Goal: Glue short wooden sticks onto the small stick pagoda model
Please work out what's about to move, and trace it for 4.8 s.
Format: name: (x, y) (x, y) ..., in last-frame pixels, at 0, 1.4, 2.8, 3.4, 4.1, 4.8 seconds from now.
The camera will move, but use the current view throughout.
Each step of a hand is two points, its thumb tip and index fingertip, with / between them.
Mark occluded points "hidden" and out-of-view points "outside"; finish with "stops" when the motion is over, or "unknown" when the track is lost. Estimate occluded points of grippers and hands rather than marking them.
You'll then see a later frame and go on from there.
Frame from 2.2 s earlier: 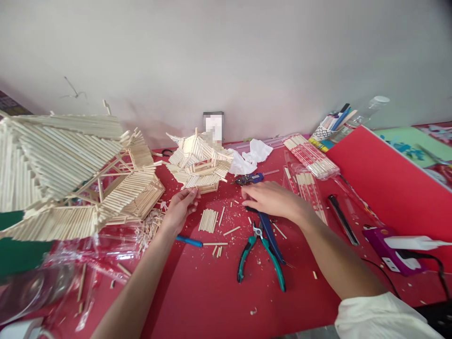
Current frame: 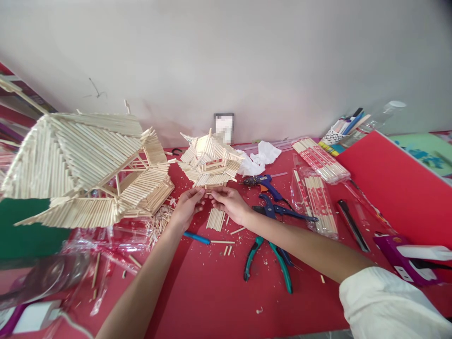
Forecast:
right hand: (210, 193)/(211, 192) (206, 191)/(209, 189) (211, 197)/(207, 189) (211, 196)/(208, 189) (229, 197)/(231, 197) (265, 186)/(271, 189)

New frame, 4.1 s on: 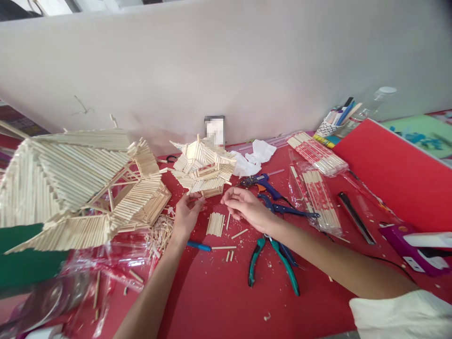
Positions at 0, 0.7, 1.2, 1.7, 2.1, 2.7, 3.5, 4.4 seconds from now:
blue hot glue gun: (257, 181) (258, 181) (267, 191) (240, 198) (232, 197) stops
right hand: (225, 202)/(226, 201) (262, 186)/(269, 188) (266, 199)/(264, 190) (235, 204)/(241, 202) (229, 202)/(235, 200) (228, 201)/(237, 200) (224, 201)/(223, 194) (223, 201)/(223, 194)

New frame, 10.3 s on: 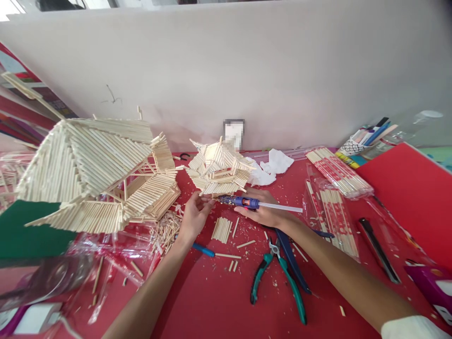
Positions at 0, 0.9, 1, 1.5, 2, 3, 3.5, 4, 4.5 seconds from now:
blue hot glue gun: (242, 202) (241, 203) (241, 203) (240, 203) (240, 203) (259, 200) (269, 188) (265, 191) (265, 191)
thin wooden stick: (236, 228) (236, 228) (236, 228) (236, 228) (236, 228) (236, 228) (236, 228) (236, 228) (233, 217)
right hand: (236, 207)/(237, 207) (235, 208)/(237, 206) (235, 208)/(237, 207) (235, 208)/(238, 207) (234, 207)/(239, 208) (256, 211)/(255, 209) (272, 200)/(275, 199) (247, 223)/(241, 221) (239, 214)/(238, 219)

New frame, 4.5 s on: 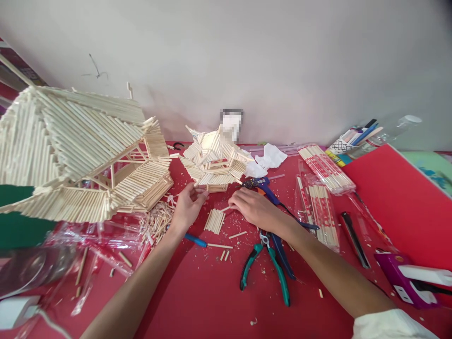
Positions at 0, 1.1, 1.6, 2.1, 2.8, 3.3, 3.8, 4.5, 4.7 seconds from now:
thin wooden stick: (227, 208) (216, 191) stops
right hand: (232, 206)/(231, 210) (224, 193)/(218, 193) (224, 192)/(217, 192) (225, 189)/(218, 188) stops

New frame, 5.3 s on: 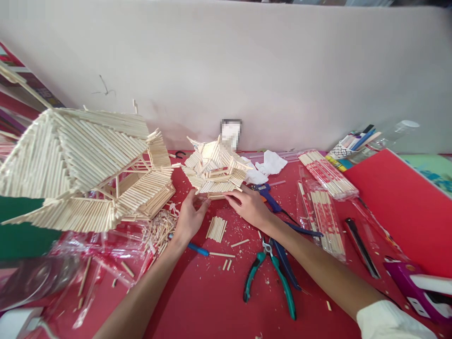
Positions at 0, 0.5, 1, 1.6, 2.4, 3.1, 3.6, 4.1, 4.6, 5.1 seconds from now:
left hand: (213, 199)/(206, 199) (211, 199)/(206, 199) (210, 200)/(207, 199) (208, 202)/(204, 201) (208, 205)/(215, 198) stops
right hand: (228, 196)/(220, 195) (228, 196)/(221, 195) (227, 196)/(221, 195) (228, 195)/(222, 195) (228, 196)/(221, 194) (228, 196)/(220, 194) (228, 197)/(220, 194) (238, 200)/(232, 201) (240, 214)/(241, 219) (256, 195)/(257, 196)

